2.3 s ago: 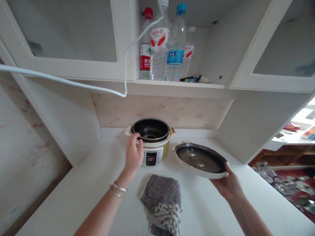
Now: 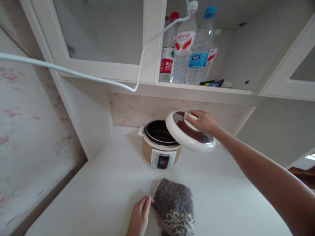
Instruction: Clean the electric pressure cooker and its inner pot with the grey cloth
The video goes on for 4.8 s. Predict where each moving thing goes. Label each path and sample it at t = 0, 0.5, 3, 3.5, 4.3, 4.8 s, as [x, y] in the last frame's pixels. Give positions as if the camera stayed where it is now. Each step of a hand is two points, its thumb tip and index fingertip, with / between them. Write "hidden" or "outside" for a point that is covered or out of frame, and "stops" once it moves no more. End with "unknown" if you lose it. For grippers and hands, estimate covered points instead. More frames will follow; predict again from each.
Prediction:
white and brown pressure cooker lid: [190, 130] [164, 130] stops
right hand: [187, 118]/[188, 114] [157, 121]/[157, 117] [158, 123]/[158, 119] [158, 122]/[159, 119] [156, 121]/[159, 119] [156, 121]/[160, 119]

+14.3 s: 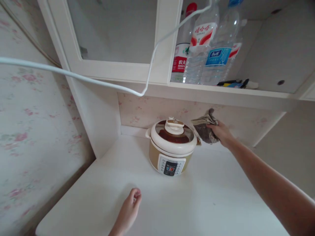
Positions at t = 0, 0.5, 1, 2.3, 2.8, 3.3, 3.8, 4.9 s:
grey patterned cloth: [206, 127] [167, 114] [148, 125] [202, 137] [176, 129] [154, 123] [185, 146] [187, 151]
left hand: [141, 191]/[141, 194] [138, 200]/[139, 206] [137, 192]/[136, 191] [206, 149]/[211, 146] unknown
right hand: [207, 126]/[207, 122] [158, 116]/[159, 117] [149, 135]/[143, 134] unknown

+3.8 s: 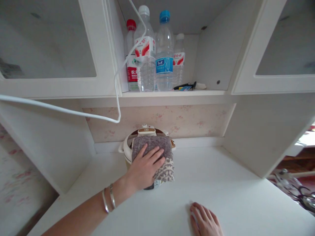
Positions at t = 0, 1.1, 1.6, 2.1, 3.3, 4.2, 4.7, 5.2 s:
grey patterned cloth: [154, 155] [157, 160] [121, 137] hidden [173, 137] [166, 164] [120, 142] [123, 136]
left hand: [156, 172]/[165, 160] [152, 176]/[164, 172] [126, 136]/[126, 135] unknown

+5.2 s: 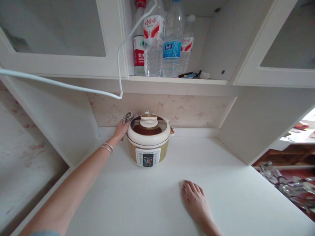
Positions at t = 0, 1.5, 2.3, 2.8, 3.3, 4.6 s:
grey patterned cloth: [127, 120] [171, 129] [125, 130] [121, 145] [141, 183] [220, 191]
left hand: [130, 121]/[129, 119] [175, 141]/[176, 137] [121, 144]/[127, 132] [121, 156]/[121, 148] [142, 175]/[142, 171] [128, 147]/[122, 139]
right hand: [184, 189]/[182, 185] [185, 190]/[182, 185] [184, 196]/[180, 189] [184, 195]/[181, 189] [189, 188]/[186, 188] [220, 174]/[227, 168]

